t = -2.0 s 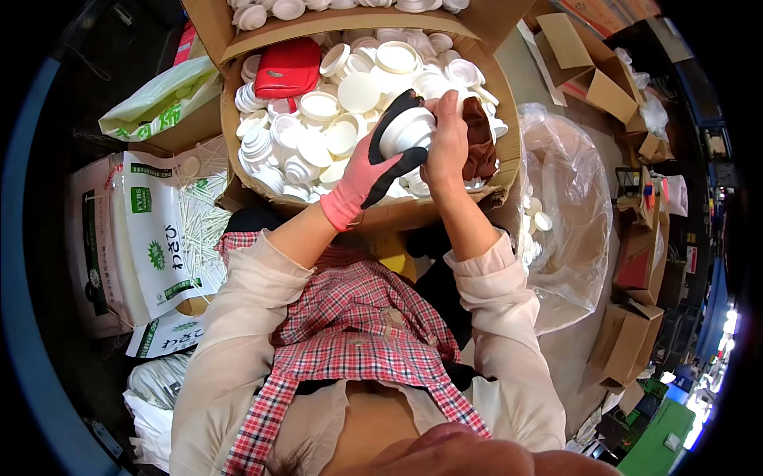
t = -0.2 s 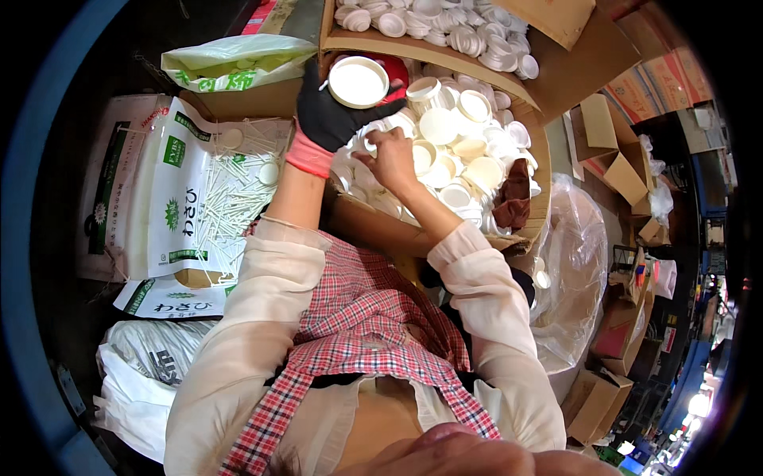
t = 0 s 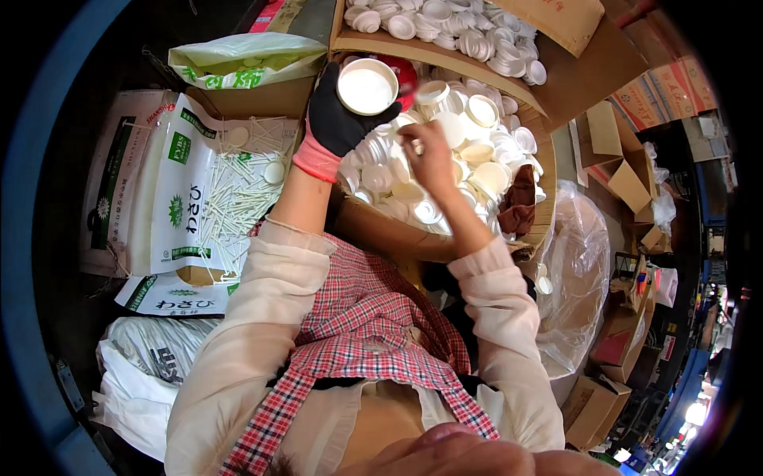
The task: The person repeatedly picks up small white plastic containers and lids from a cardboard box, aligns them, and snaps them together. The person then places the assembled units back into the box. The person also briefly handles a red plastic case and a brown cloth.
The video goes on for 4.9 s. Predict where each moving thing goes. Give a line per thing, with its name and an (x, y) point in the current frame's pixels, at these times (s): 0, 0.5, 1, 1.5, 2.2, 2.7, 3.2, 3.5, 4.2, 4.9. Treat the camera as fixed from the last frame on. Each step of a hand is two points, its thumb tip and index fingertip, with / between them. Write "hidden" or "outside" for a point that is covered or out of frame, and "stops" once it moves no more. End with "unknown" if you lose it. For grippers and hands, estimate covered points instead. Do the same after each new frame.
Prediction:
shallow round white lid: (367, 87) (397, 86) (443, 115) (449, 128) (458, 135) (471, 140) (473, 140) (484, 160) (500, 160) (492, 155)
stepped white plastic container: hidden hidden (483, 155) (476, 194) (505, 162) (483, 158) (479, 159) (490, 176) (499, 175) (489, 168)
left hand: (398, 113)/(370, 68) (394, 78)/(418, 72) (447, 109)/(459, 100) (431, 125)/(448, 93) (467, 159)/(472, 123) (478, 171)/(487, 137) (480, 170)/(485, 135) (494, 189)/(497, 147) (488, 177)/(489, 164) (492, 174)/(489, 155)
right hand: (403, 141)/(403, 134) (362, 204)/(361, 184) (507, 159)/(505, 137) (466, 216)/(480, 155) (487, 185)/(518, 142) (476, 182)/(499, 144) (475, 181)/(495, 144) (533, 148)/(494, 147) (525, 169)/(509, 159) (520, 160)/(503, 146)

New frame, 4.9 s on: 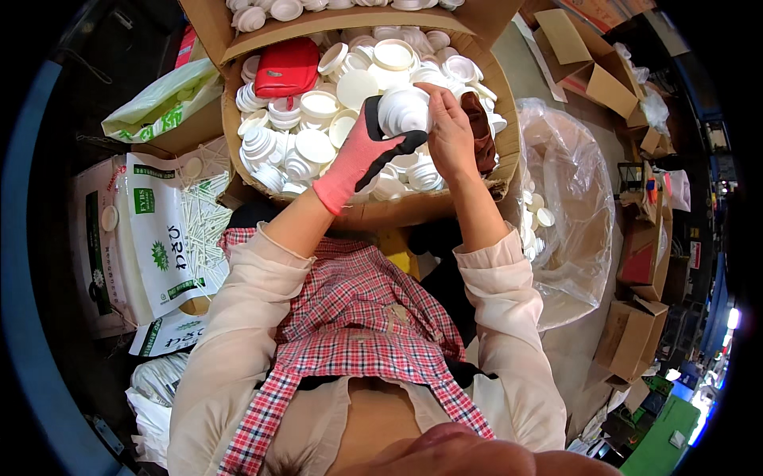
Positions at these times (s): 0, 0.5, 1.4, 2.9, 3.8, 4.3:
shallow round white lid: (402, 99) (414, 129) (410, 167) hidden hidden hidden
stepped white plastic container: (404, 114) (400, 134) (401, 181) hidden hidden hidden
shallow round white lid: hidden hidden hidden (329, 92) (347, 96) (379, 143)
stepped white plastic container: hidden hidden hidden hidden (408, 143) (414, 177)
left hand: (403, 119)/(400, 100) (408, 146)/(405, 114) (393, 196)/(417, 150) (299, 78)/(334, 59) (362, 111)/(342, 58) (366, 110)/(382, 121)
right hand: (436, 92)/(416, 83) (402, 169)/(408, 103) (416, 175)/(398, 140) (416, 142)/(417, 141) (425, 171)/(408, 112) (433, 201)/(397, 156)

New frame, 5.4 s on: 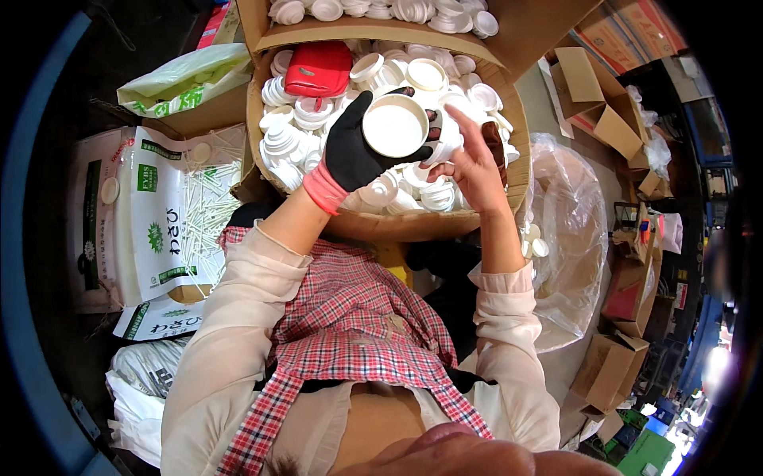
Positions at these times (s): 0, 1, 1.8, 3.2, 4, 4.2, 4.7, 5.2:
shallow round white lid: (396, 125) (404, 125) (426, 140) hidden hidden hidden hidden hidden
stepped white plastic container: (445, 136) (421, 140) (433, 153) hidden hidden hidden hidden hidden
shallow round white lid: hidden hidden hidden hidden (361, 106) (361, 109) (405, 126) (408, 126)
stepped white plastic container: hidden hidden hidden hidden (450, 127) (456, 128) (426, 146) (421, 144)
left hand: (381, 105)/(419, 95) (409, 133)/(420, 104) (436, 166)/(433, 122) (370, 115)/(361, 98) (326, 102)/(377, 70) (330, 92)/(383, 76) (389, 112)/(422, 103) (396, 118)/(428, 105)
right hand: (445, 151)/(443, 119) (412, 165)/(433, 119) (475, 114)/(434, 129) (488, 179)/(489, 176) (479, 135)/(467, 102) (494, 135)/(477, 105) (417, 174)/(448, 129) (420, 171)/(438, 131)

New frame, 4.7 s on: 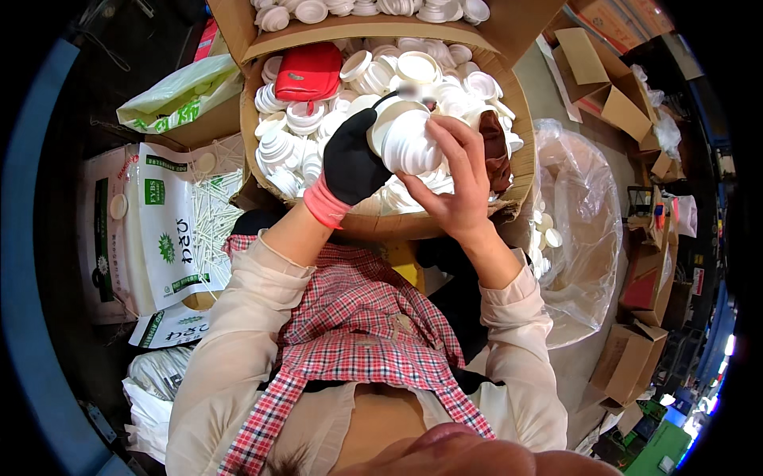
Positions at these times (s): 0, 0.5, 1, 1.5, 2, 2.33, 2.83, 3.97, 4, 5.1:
shallow round white lid: (392, 124) (394, 124) (393, 122) (415, 141) (422, 140) hidden hidden hidden hidden hidden
stepped white plastic container: (412, 143) (408, 141) (404, 138) (423, 155) (427, 154) (540, 236) hidden hidden hidden hidden
shallow round white lid: hidden hidden hidden hidden hidden hidden hidden (358, 107) (361, 110) (388, 130)
stepped white plastic container: hidden hidden hidden hidden hidden hidden hidden (452, 116) (453, 117) (405, 141)
left hand: (373, 111)/(409, 98) (379, 117)/(414, 100) (389, 142)/(405, 111) (421, 172)/(420, 127) (407, 140)/(418, 110) (343, 146)/(335, 120) (333, 129)/(320, 103) (355, 115)/(372, 100) (356, 118)/(372, 100) (409, 160)/(408, 109)
right hand: (407, 173)/(432, 124) (411, 170)/(422, 126) (412, 171)/(415, 128) (462, 109)/(427, 128) (447, 136)/(443, 118) (533, 231)/(550, 231) (475, 175)/(477, 169) (476, 125)/(450, 98) (476, 125)/(451, 98) (416, 169)/(408, 128)

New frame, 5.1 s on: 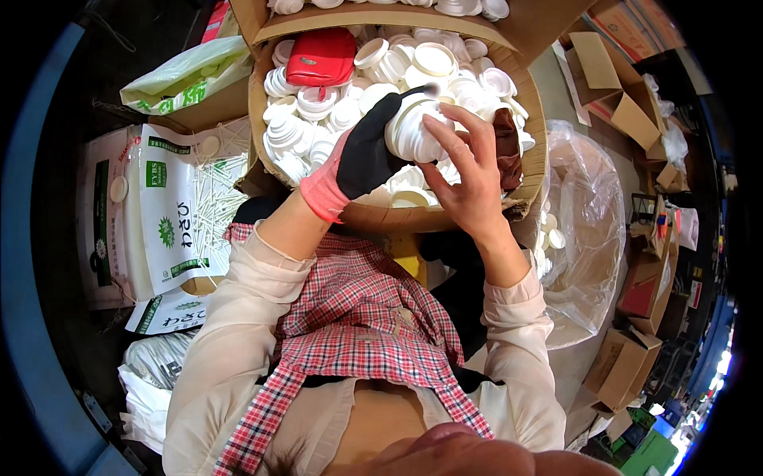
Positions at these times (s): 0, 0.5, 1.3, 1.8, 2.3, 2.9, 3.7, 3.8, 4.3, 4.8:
shallow round white lid: (405, 120) (405, 121) (405, 123) (423, 142) (437, 134) hidden hidden hidden hidden hidden
stepped white plastic container: (422, 133) (420, 135) (420, 138) (435, 155) (442, 147) (566, 198) hidden hidden hidden hidden
stepped white plastic container: hidden hidden hidden hidden hidden hidden hidden hidden (429, 125) (472, 117)
left hand: (425, 153)/(427, 100) (419, 148)/(425, 101) (390, 104)/(424, 110) (431, 176)/(436, 122) (428, 162)/(425, 129) (356, 95)/(344, 79) (344, 86)/(379, 84) (324, 65)/(382, 72) (378, 118)/(392, 80) (331, 77)/(386, 62)
right hand: (431, 162)/(428, 120) (441, 166)/(417, 126) (438, 169)/(413, 130) (457, 128)/(459, 105) (485, 95)/(447, 122) (558, 199)/(574, 198) (442, 171)/(440, 164) (436, 174)/(436, 170) (453, 133)/(449, 104) (500, 125)/(491, 96)

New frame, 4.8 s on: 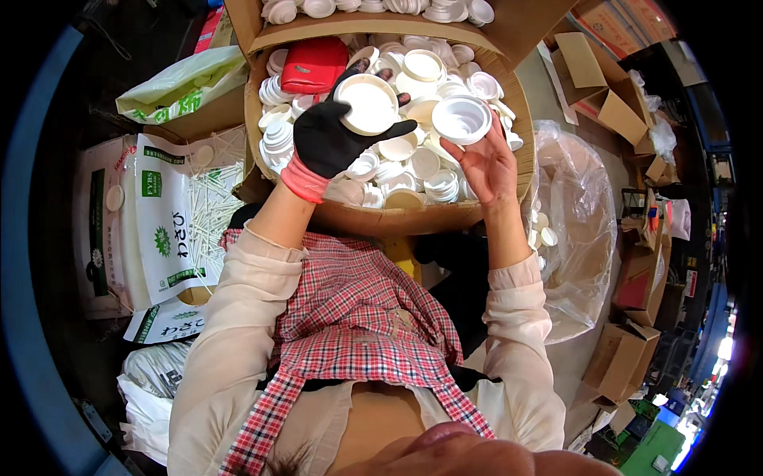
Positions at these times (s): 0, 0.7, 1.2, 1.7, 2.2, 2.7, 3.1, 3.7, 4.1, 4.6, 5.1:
shallow round white lid: (365, 105) (386, 124) (392, 122) (395, 121) (398, 123) (416, 142) hidden hidden hidden hidden hidden
stepped white plastic container: (461, 119) (444, 141) (411, 135) (411, 134) (411, 135) (424, 155) (556, 189) hidden hidden hidden hidden
shallow round white lid: (397, 144) (397, 144) (397, 144) (397, 144) (397, 144) (397, 144) (397, 144) (397, 144) (374, 130) (324, 87) (350, 99)
left hand: (328, 84)/(379, 69) (373, 102)/(408, 90) (377, 103)/(417, 94) (394, 119)/(413, 94) (417, 146)/(420, 99) (414, 160)/(414, 127) (339, 114)/(331, 93) (338, 169)/(338, 131) (359, 128)/(345, 106) (317, 99)/(327, 71) (344, 113)/(349, 79)
right hand: (488, 126)/(479, 99) (432, 171)/(455, 110) (409, 165)/(429, 118) unknown

